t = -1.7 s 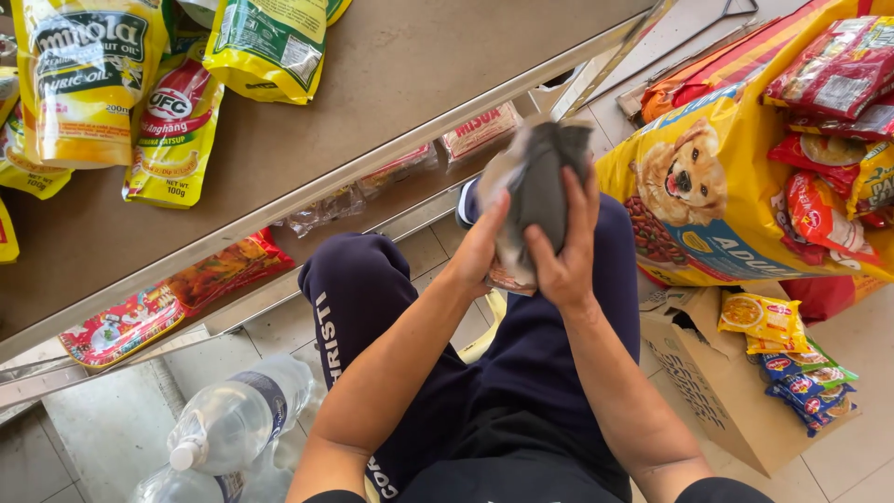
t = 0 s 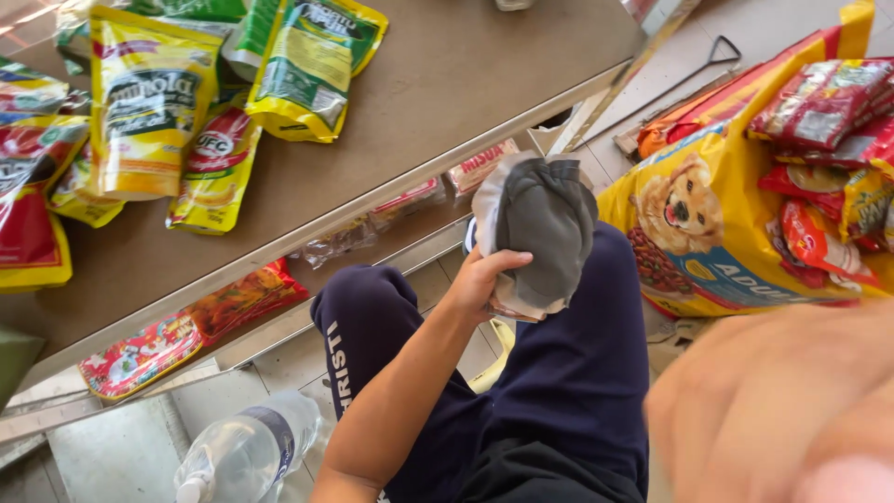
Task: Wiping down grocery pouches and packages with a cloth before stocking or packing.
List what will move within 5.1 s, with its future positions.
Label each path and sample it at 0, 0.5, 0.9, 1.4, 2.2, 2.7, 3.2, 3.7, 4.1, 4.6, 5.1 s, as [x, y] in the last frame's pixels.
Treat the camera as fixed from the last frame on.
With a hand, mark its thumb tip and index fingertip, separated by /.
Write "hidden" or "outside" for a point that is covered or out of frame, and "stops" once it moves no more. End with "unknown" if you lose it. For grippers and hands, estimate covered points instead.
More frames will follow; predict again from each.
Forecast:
Coco Mama coconut milk pouch: [511, 299] [513, 307] [508, 311] [509, 312] [505, 298] [497, 281] [473, 291] [466, 265] [480, 108] [503, 81] [469, 85]
grey and white cloth: [539, 235] [542, 243] [535, 249] [548, 252] [534, 239] [523, 203] [492, 215] [483, 189] [404, 183] [428, 169] [414, 178]
left hand: [526, 260]/[523, 235] [529, 266]/[527, 241] [527, 275]/[522, 249] [536, 278]/[532, 251] [516, 261]/[531, 236] [480, 241]/[503, 220] [418, 228]/[482, 209] [408, 212]/[477, 193] [440, 209]/[469, 197] [429, 188]/[453, 179] [415, 187]/[433, 174]
right hand: outside/[863, 492] outside outside outside [698, 331]/[698, 260] [489, 268]/[520, 207] [458, 280]/[507, 209] [458, 241]/[504, 174] [407, 248]/[409, 157] [426, 227]/[446, 142] [404, 252]/[419, 149]

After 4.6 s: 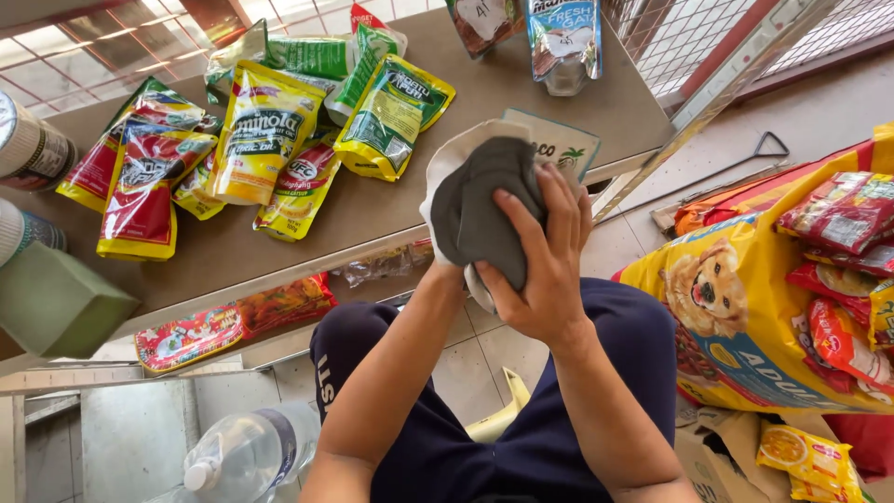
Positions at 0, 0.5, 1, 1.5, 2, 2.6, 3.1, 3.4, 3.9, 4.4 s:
Coco Mama coconut milk pouch: [550, 151] [521, 151] [467, 285] [486, 154] [499, 166] [495, 166] [448, 228] [454, 240] [506, 171] [533, 168]
grey and white cloth: [483, 210] [470, 216] [463, 193] [483, 235] [497, 251] [500, 254] [484, 271] [489, 289] [505, 252] [521, 246]
bunch of Coco Mama pouches: [545, 39] [545, 39] [545, 39] [545, 39] outside outside [106, 55] [137, 127] [161, 154] [161, 154]
left hand: [476, 230]/[498, 225] [464, 228]/[481, 219] [451, 229]/[472, 222] [481, 240]/[505, 236] [428, 283]/[449, 279] [448, 243]/[474, 231] [447, 248]/[454, 269] [450, 250]/[449, 277] [451, 232]/[463, 251] [451, 210]/[485, 210]
right hand: [474, 257]/[501, 191] [452, 276]/[478, 194] [446, 245]/[474, 171] [489, 190]/[498, 117] [470, 19]/outside outside [177, 63]/[189, 26] [177, 157]/[192, 86] unknown

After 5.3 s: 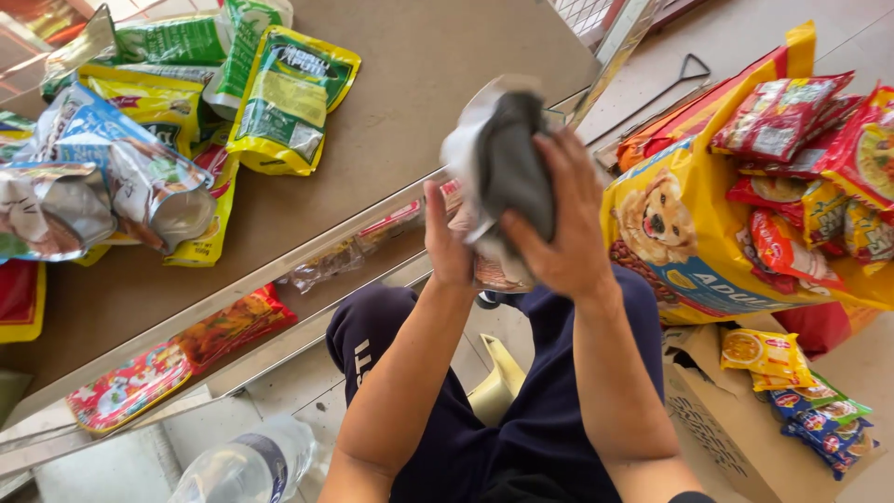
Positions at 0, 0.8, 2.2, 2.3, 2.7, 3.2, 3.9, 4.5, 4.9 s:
Coco Mama coconut milk pouch: [489, 251] [469, 152] [451, 164] [455, 271] [473, 149] [472, 148] [421, 166] [449, 172] [467, 151]
grey and white cloth: [503, 168] [450, 239] [433, 270] [457, 202] [433, 237] [445, 232] [439, 259] [473, 284] [455, 246]
left hand: [432, 198]/[505, 156] [385, 199]/[466, 166] [359, 213]/[434, 177] [363, 213]/[453, 178] [368, 211]/[460, 181] [369, 214]/[476, 183] [386, 208]/[467, 185] [378, 194]/[467, 162] [415, 223]/[472, 188]
right hand: [493, 222]/[531, 140] [470, 276]/[467, 191] [455, 304]/[428, 239] [460, 259]/[458, 180] [449, 286]/[439, 204] [463, 288]/[453, 200] [442, 319]/[439, 221] [460, 274]/[457, 240] [449, 315]/[457, 199]

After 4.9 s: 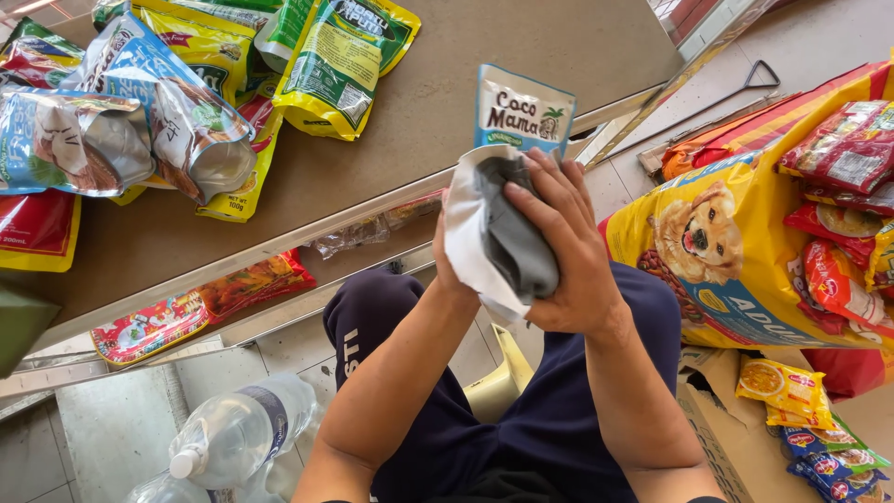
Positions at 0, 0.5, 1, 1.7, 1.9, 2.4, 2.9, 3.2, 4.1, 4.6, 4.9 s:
Coco Mama coconut milk pouch: [520, 133] [522, 128] [504, 127] [479, 238] [498, 132] [491, 117] [507, 95] [461, 222] [511, 268] [502, 271] [462, 340]
grey and white cloth: [500, 231] [502, 220] [469, 234] [521, 166] [459, 246] [449, 242] [452, 210] [477, 147] [550, 180] [558, 187] [490, 198]
left hand: [453, 201]/[518, 173] [441, 188]/[517, 162] [441, 191]/[519, 173] [438, 191]/[506, 171] [423, 189]/[496, 164] [426, 191]/[502, 167] [405, 165]/[470, 118] [412, 159]/[502, 111] [435, 196]/[555, 196] [440, 177]/[572, 160] [390, 198]/[570, 214]
right hand: [482, 301]/[511, 181] [497, 285]/[513, 170] [478, 277]/[478, 187] [491, 214]/[537, 131] [463, 295]/[459, 196] [461, 284]/[450, 187] [466, 266]/[448, 157] [469, 220]/[503, 94] [509, 238]/[570, 133] [516, 256]/[588, 125] [462, 276]/[514, 125]

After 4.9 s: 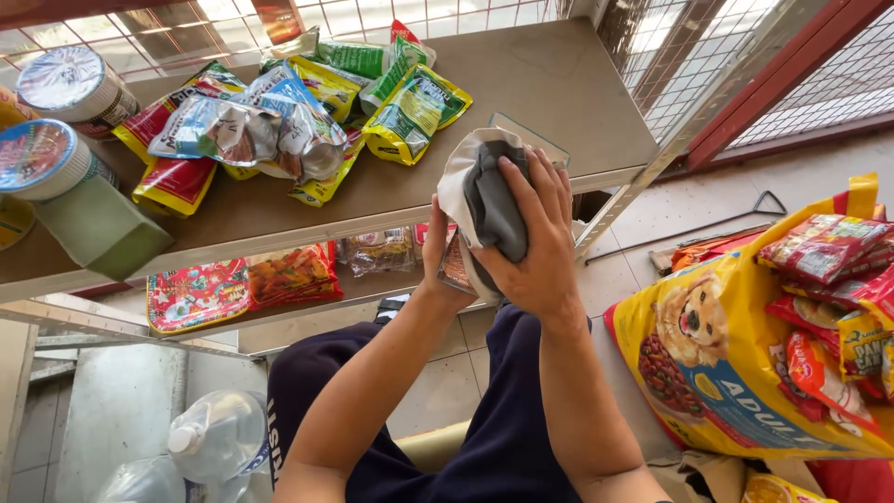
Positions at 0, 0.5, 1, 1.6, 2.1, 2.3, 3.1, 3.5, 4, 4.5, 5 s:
Coco Mama coconut milk pouch: [458, 254] [423, 238] [450, 245] [532, 246] [624, 115] [557, 252] [558, 122] [555, 144] [558, 146] [559, 147] [533, 144]
grey and white cloth: [485, 198] [439, 173] [452, 167] [566, 184] [587, 199] [603, 160] [521, 180] [512, 203] [520, 195] [516, 198] [496, 215]
left hand: [435, 176]/[516, 189] [397, 165]/[468, 173] [412, 170]/[483, 166] [489, 184]/[563, 169] [529, 176]/[610, 164] [513, 181]/[594, 171] [486, 156]/[564, 152] [464, 193]/[529, 177] [461, 196]/[537, 182] [455, 203]/[533, 187] [447, 186]/[521, 164]
right hand: [463, 245]/[500, 161] [422, 214]/[452, 149] [434, 209]/[463, 135] [540, 225]/[579, 144] [562, 268]/[605, 158] [575, 211]/[629, 116] [516, 224]/[534, 141] [510, 242]/[518, 166] [512, 231]/[535, 159] [503, 232]/[525, 161] [498, 256]/[502, 174]

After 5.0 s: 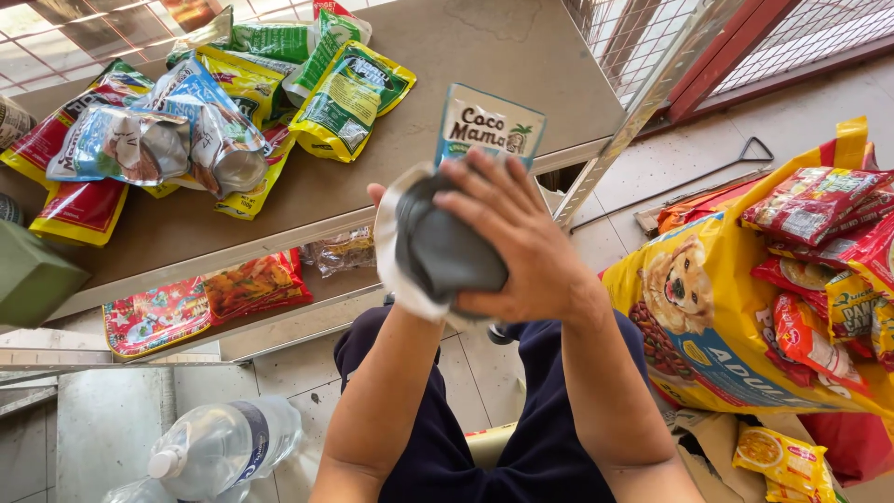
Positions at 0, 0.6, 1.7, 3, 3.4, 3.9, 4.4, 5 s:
Coco Mama coconut milk pouch: [486, 140] [495, 121] [495, 130] [461, 180] [477, 198] [490, 187] [526, 184] [505, 183]
grey and white cloth: [440, 245] [463, 194] [471, 209] [504, 204] [518, 168] [524, 183] [587, 165] [553, 154]
left hand: [387, 201]/[474, 167] [391, 204]/[476, 162] [374, 199]/[471, 164] [371, 199]/[480, 164] [385, 204]/[486, 169] [469, 200]/[466, 140] [508, 208]/[511, 153] [431, 204]/[493, 163]
right hand: [449, 292]/[441, 193] [450, 249]/[492, 146] [475, 274]/[472, 169] [497, 274]/[500, 167] [500, 213]/[527, 140] [487, 230]/[497, 185] [540, 190]/[549, 182] [532, 205]/[582, 133]

